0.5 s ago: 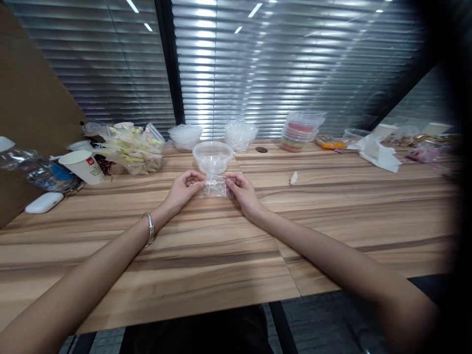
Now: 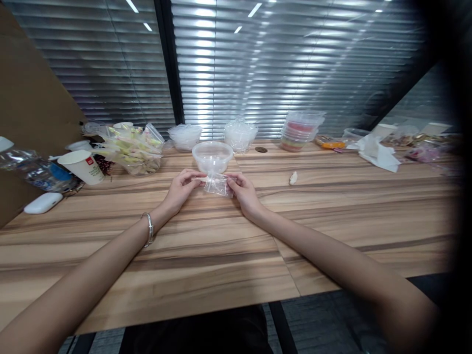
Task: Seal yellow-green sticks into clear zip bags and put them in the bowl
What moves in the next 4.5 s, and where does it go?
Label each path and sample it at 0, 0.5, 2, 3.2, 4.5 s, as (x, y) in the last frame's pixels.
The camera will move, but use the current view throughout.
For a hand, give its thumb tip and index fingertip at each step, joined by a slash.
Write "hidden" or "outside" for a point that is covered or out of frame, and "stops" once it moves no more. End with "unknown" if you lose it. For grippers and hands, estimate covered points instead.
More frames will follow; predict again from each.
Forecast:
pale yellow-green stick: (202, 179) (205, 179) (210, 182) (214, 185) (217, 184)
left hand: (202, 181)/(206, 176) (205, 180)/(204, 177) (207, 185)/(207, 179) (207, 188)/(208, 177) (212, 194)/(212, 178)

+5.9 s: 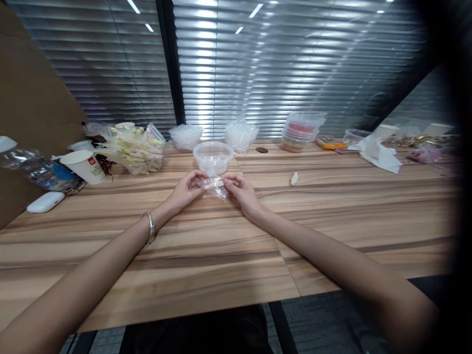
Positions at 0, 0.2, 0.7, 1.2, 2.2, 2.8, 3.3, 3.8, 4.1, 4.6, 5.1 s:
small clear zip bag: (216, 187) (216, 187) (217, 187) (216, 188) (216, 197) (212, 198) (215, 196) (216, 190) (211, 190) (210, 192) (210, 188)
pale yellow-green stick: (214, 185) (214, 184) (214, 185) (214, 186) (216, 201) (214, 202) (217, 200) (217, 194) (205, 193) (205, 196) (206, 192)
pale yellow-green stick: (294, 178) (294, 178) (294, 178) (294, 178) hidden (266, 174) (236, 181) (232, 175) (225, 175) (221, 187) (218, 182)
right hand: (226, 180)/(224, 180) (226, 181)/(224, 179) (226, 182)/(223, 179) (226, 181)/(223, 180) (276, 171)/(277, 171) (267, 177)/(268, 176) (240, 184)/(236, 187) (238, 178)/(228, 174) (236, 176)/(228, 175) (228, 186)/(223, 185) (229, 184)/(226, 180)

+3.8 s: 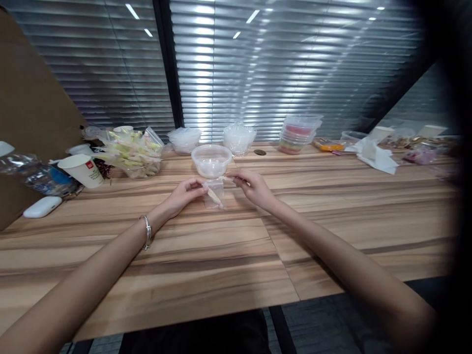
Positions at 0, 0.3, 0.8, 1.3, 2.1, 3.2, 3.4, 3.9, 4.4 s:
small clear zip bag: (214, 194) (209, 193) (209, 196) (208, 191) (213, 188) (212, 190) (211, 189) (210, 186) (211, 184)
pale yellow-green stick: (215, 198) (204, 197) (203, 200) (204, 195) (211, 186) (209, 188) (208, 187) (208, 184) (210, 183)
pale yellow-green stick: (229, 179) (222, 179) (219, 191) (216, 186) stops
left hand: (208, 190)/(208, 188) (204, 185)/(208, 179) (208, 189)/(212, 183) (205, 188)/(207, 176) (209, 191)/(210, 180) (210, 196)/(213, 185) (208, 193)/(210, 179) (207, 189)/(207, 184) (206, 186)/(209, 180)
right hand: (236, 181)/(225, 177) (234, 180)/(225, 178) (226, 190)/(221, 188) (227, 187)/(224, 183) stops

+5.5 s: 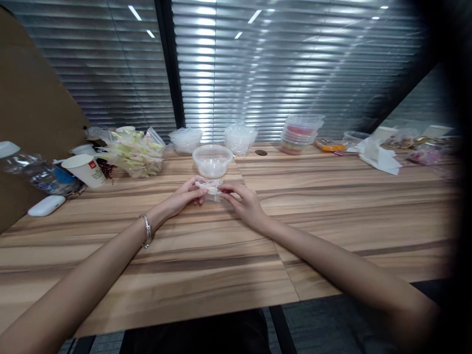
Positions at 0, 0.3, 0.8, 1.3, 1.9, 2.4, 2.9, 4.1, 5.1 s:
small clear zip bag: (209, 189) (209, 188) (209, 192) (208, 192) (209, 187) (212, 196) (213, 205) (213, 211) (215, 209)
pale yellow-green stick: (207, 186) (207, 185) (206, 189) (204, 189) (203, 185) (211, 205) (219, 208) (219, 216) (220, 215)
pale yellow-green stick: (212, 191) (211, 191) (211, 195) (208, 196) (211, 189) (212, 196) (213, 207) (212, 211) (214, 211)
left hand: (207, 191)/(209, 183) (206, 190)/(209, 181) (207, 192)/(210, 182) (204, 189)/(208, 183) (204, 188)/(206, 181) (212, 204)/(213, 180) (212, 205)/(212, 194) (214, 208)/(216, 198) (215, 207)/(220, 201)
right hand: (225, 194)/(219, 189) (224, 195)/(218, 188) (221, 199)/(214, 188) (218, 206)/(209, 192) (223, 194)/(218, 182) (222, 192)/(218, 180) (224, 189)/(220, 183) (221, 192)/(220, 195) (222, 191)/(220, 195)

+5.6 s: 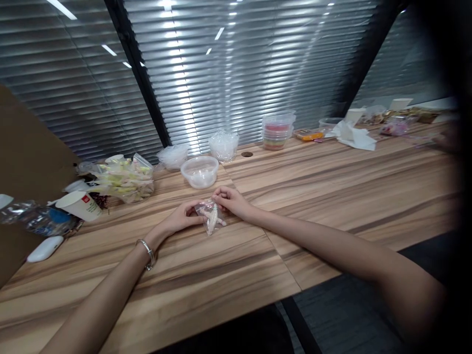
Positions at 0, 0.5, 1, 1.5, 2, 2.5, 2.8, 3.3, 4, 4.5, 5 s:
left hand: (209, 218)/(213, 207) (208, 220)/(204, 211) (206, 212)/(205, 213) (206, 210)/(205, 214) (205, 205)/(205, 202) (203, 205)/(202, 195) (203, 205)/(202, 195) (204, 204)/(205, 200) (204, 205)/(203, 207) (204, 208)/(203, 211) (205, 210)/(204, 213)
right hand: (214, 197)/(214, 201) (214, 196)/(215, 200) (213, 196)/(214, 201) (210, 206)/(213, 204) (210, 202)/(212, 202) (212, 200)/(216, 205) (212, 200)/(214, 205) (213, 199)/(213, 206) (212, 202)/(214, 208) (211, 206)/(212, 211) (210, 208)/(213, 214)

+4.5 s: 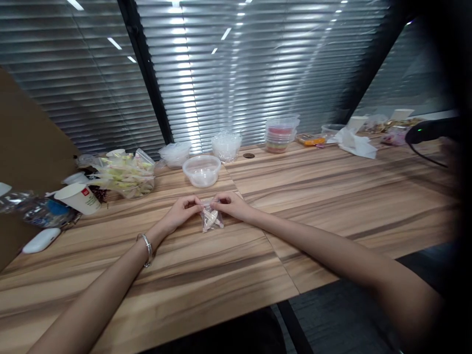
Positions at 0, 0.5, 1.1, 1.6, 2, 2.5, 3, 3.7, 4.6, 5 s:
small clear zip bag: (211, 216) (212, 218) (213, 222) (210, 225) (211, 220) (209, 219) (209, 217) (209, 210) (202, 204) (202, 205)
pale yellow-green stick: (216, 221) (215, 224) (218, 227) (215, 229) (215, 224) (214, 223) (214, 222) (212, 214) (206, 208) (206, 209)
pale yellow-green stick: (210, 221) (211, 223) (212, 226) (209, 229) (210, 223) (208, 222) (208, 220) (208, 213) (201, 207) (200, 208)
left hand: (205, 207)/(203, 210) (206, 209)/(204, 212) (208, 211)/(209, 214) (209, 213)/(209, 216) (206, 207)/(207, 211) (207, 209)/(207, 213) (204, 206)/(206, 210) (202, 201)/(204, 205) (196, 196)/(194, 202) (194, 196)/(193, 203)
right hand: (212, 205)/(213, 211) (211, 207)/(213, 213) (210, 210)/(212, 215) (210, 212)/(209, 215) (211, 205)/(212, 210) (212, 204)/(215, 211) (212, 202)/(215, 211) (214, 197)/(216, 203) (253, 168)/(249, 167) (291, 138)/(275, 151)

